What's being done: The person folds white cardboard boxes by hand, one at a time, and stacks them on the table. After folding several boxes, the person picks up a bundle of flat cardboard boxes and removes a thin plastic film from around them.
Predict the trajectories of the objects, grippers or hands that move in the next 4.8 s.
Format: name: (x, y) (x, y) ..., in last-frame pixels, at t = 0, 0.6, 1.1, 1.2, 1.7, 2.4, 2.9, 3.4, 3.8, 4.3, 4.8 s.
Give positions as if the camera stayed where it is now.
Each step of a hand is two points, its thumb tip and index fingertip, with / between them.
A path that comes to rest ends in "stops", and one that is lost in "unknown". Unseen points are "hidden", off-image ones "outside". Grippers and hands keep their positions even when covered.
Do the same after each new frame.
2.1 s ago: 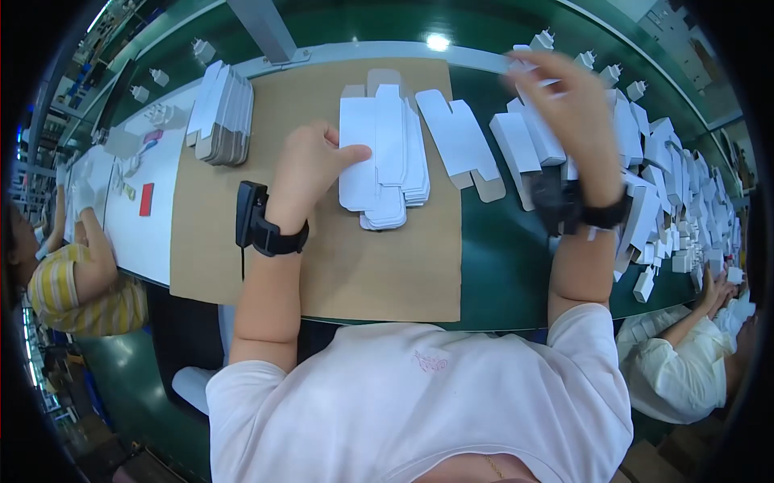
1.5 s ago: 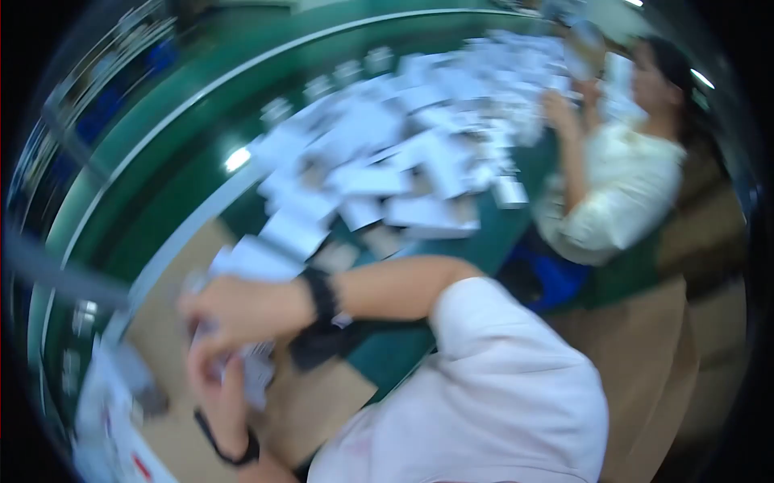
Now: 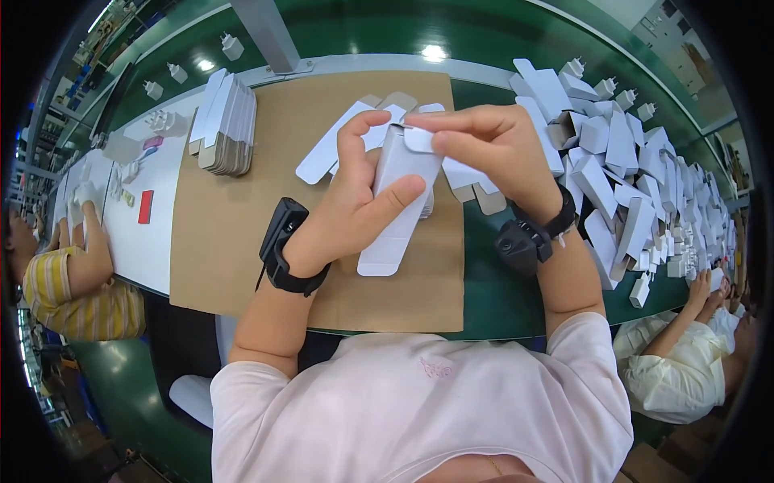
white cardboard box: (399, 193) (398, 193) (651, 156) (645, 160) hidden hidden hidden hidden hidden hidden hidden
white cardboard box: (329, 147) (329, 147) (329, 147) (329, 147) (329, 147) (335, 136) (380, 141) (397, 186) (364, 183) (370, 189) (653, 143)
white cardboard box: hidden hidden (367, 140) (367, 140) (367, 140) (367, 140) hidden hidden hidden hidden (372, 160)
left hand: (419, 183)/(387, 119) (413, 166)/(378, 112) (101, 389)/(23, 248) (122, 408)/(40, 313) (101, 324)/(43, 185) (353, 125)/(329, 126) (406, 178)/(381, 127) (413, 152)/(385, 107) (387, 159)/(344, 94) (390, 161)/(355, 103) (365, 167)/(338, 158)
right hand: (445, 132)/(424, 115) (426, 159)/(410, 135) (674, 117)/(676, 104) (667, 127)/(669, 120) (569, 90)/(572, 74) (438, 117)/(433, 82) (392, 154)/(422, 139) (430, 108)/(432, 131) (401, 117)/(385, 109) (399, 143)/(380, 129) (670, 103)/(673, 97)

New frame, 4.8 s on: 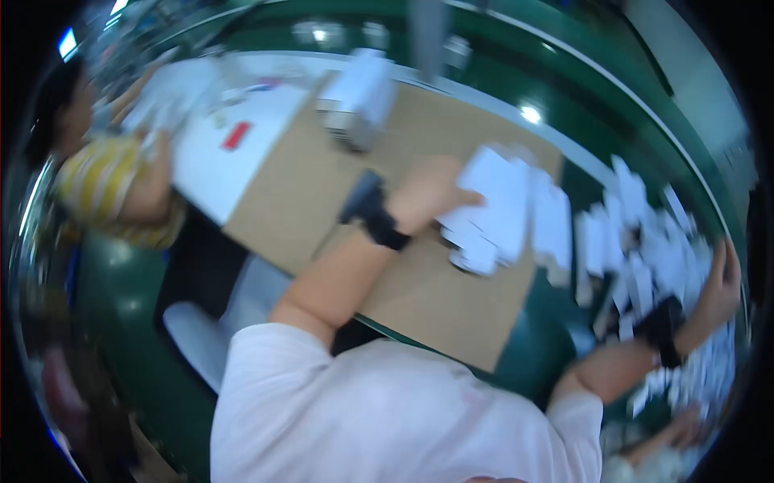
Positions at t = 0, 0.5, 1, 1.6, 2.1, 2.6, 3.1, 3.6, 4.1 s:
white cardboard box: (486, 199) (540, 183) (519, 210) (503, 232) (510, 226) (505, 225) (506, 228) (501, 222) (496, 222)
left hand: (479, 202)/(456, 183) (522, 217)/(507, 216) (539, 225)/(535, 158) (522, 201)/(508, 158) (527, 228)/(517, 161) (529, 208)/(512, 152) (523, 241)/(518, 161) (517, 242)/(518, 162) (523, 217)/(506, 144)
right hand: (723, 246)/(727, 242) (544, 185)/(555, 157) (552, 181)/(559, 170) (542, 185)/(536, 179) (551, 198)/(542, 171) (541, 193)/(523, 173) (553, 209)/(534, 184) (535, 210)/(532, 191) (531, 200)/(526, 178)

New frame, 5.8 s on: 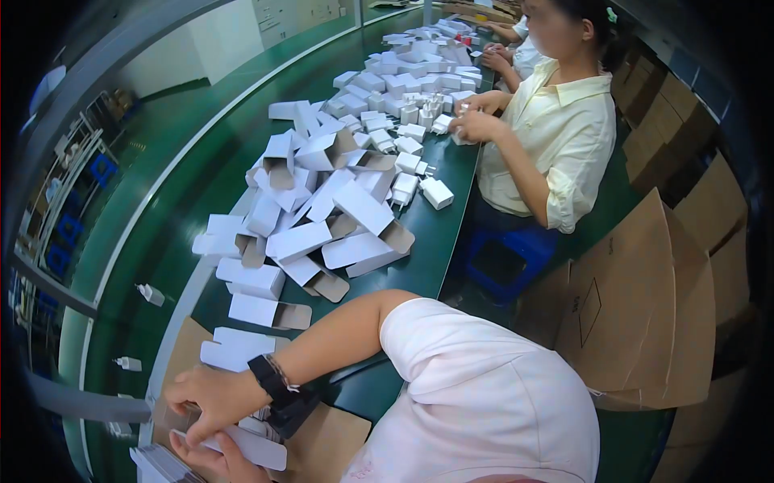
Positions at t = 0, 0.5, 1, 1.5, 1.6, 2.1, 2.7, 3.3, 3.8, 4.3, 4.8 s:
white cardboard box: (236, 444) (232, 448) (236, 438) (202, 243) (278, 154) hidden hidden hidden hidden hidden hidden
white cardboard box: hidden hidden hidden (229, 400) (229, 400) (225, 407) (200, 415) (217, 445) (217, 445) (217, 444) (290, 130)
left hand: (208, 423)/(176, 423) (188, 433)/(179, 414) (217, 423)/(181, 407) (219, 414)/(192, 417) (232, 412)/(222, 420) (226, 418)/(228, 433) (233, 416)/(226, 424) (209, 428)/(180, 407) (215, 427)/(179, 407) (215, 427)/(180, 407) (233, 403)/(227, 411)
right hand: (197, 440)/(184, 409) (194, 426)/(182, 420) (201, 408)/(193, 409) (197, 199)/(193, 185) (256, 120)/(262, 106) (164, 286)/(158, 275) (207, 414)/(187, 389) (200, 416)/(194, 408) (195, 405)/(182, 401) (195, 406)/(190, 406) (249, 118)/(252, 104)

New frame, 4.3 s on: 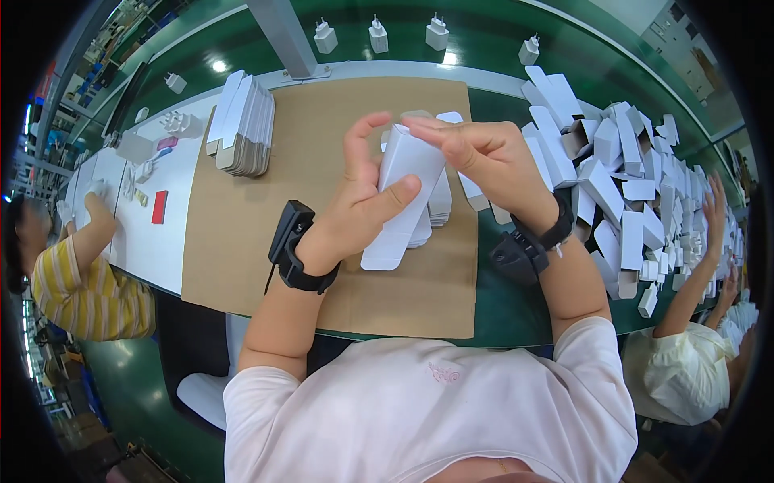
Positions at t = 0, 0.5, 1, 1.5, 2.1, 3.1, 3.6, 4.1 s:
white cardboard box: (403, 193) (679, 149) hidden hidden hidden hidden hidden hidden
white cardboard box: hidden (408, 181) (400, 173) (494, 104) (480, 177) (462, 163) (586, 125) (591, 138)
left hand: (418, 179)/(387, 117) (403, 173)/(380, 166) (374, 168)/(361, 165) (433, 118)/(419, 97) (448, 97)/(425, 57) (495, 153)/(456, 66) (391, 172)/(371, 173) (396, 166)/(368, 160)
right hand: (438, 144)/(416, 133) (694, 121)/(697, 116) (497, 117)/(496, 97) (464, 119)/(482, 84) (491, 75)/(469, 93) (508, 128)/(494, 102) (580, 83)/(585, 72) (436, 146)/(431, 119)

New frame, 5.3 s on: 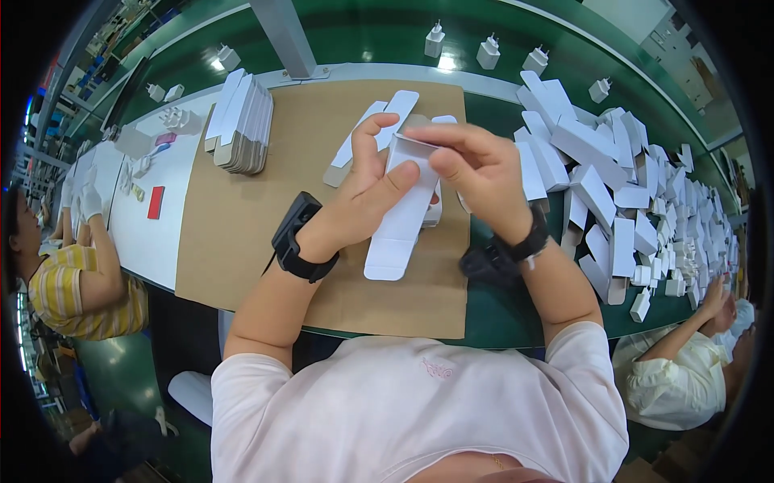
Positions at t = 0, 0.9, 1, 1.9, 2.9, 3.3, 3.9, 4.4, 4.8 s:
white cardboard box: (403, 203) (595, 137) (623, 162) hidden hidden hidden hidden hidden hidden
white cardboard box: (369, 130) (369, 130) (379, 131) (367, 115) (488, 154) (471, 127) (461, 149) (450, 143) (450, 139)
left hand: (414, 165)/(398, 119) (374, 133)/(342, 120) (379, 139)/(347, 137) (367, 93)/(354, 102) (456, 194)/(451, 104) (475, 175)/(426, 73) (457, 176)/(444, 103) (449, 172)/(427, 96) (445, 169)/(424, 99)
right hand: (433, 159)/(425, 124) (633, 97)/(631, 83) (650, 104)/(652, 95) (521, 98)/(522, 78) (459, 141)/(472, 75) (459, 119)/(487, 64) (462, 120)/(464, 135) (473, 114)/(457, 88) (472, 118)/(451, 97)

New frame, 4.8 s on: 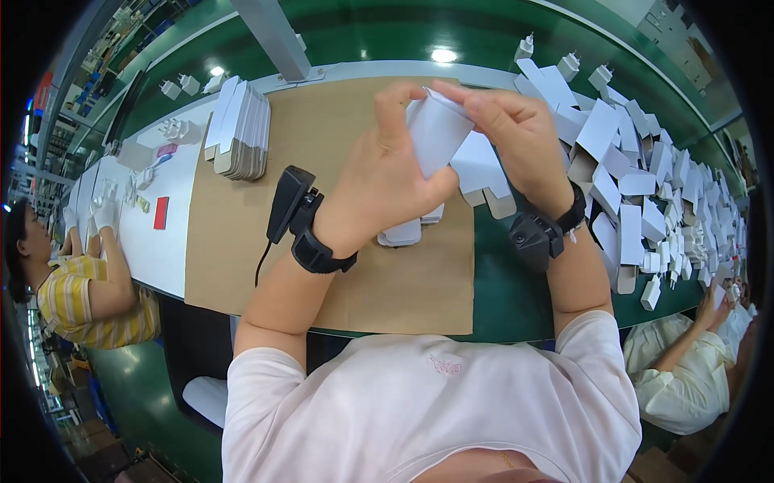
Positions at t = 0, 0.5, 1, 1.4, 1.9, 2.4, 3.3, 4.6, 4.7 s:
white cardboard box: (435, 135) (426, 127) (437, 138) (417, 120) (427, 124) (424, 126) (430, 137) (436, 157) (421, 163)
left hand: (443, 164)/(416, 95) (430, 153)/(406, 86) (443, 171)/(424, 101) (425, 144)/(392, 84) (428, 146)/(406, 95) (431, 153)/(401, 85) (437, 168)/(408, 80) (406, 185)/(418, 125) (398, 188)/(409, 121)
right hand: (466, 111)/(444, 91) (451, 139)/(436, 89) (486, 143)/(459, 93) (484, 113)/(487, 87) (472, 121)/(476, 102) (462, 128)/(458, 88) (462, 134)/(459, 100) (457, 184)/(448, 157) (445, 188)/(441, 163)

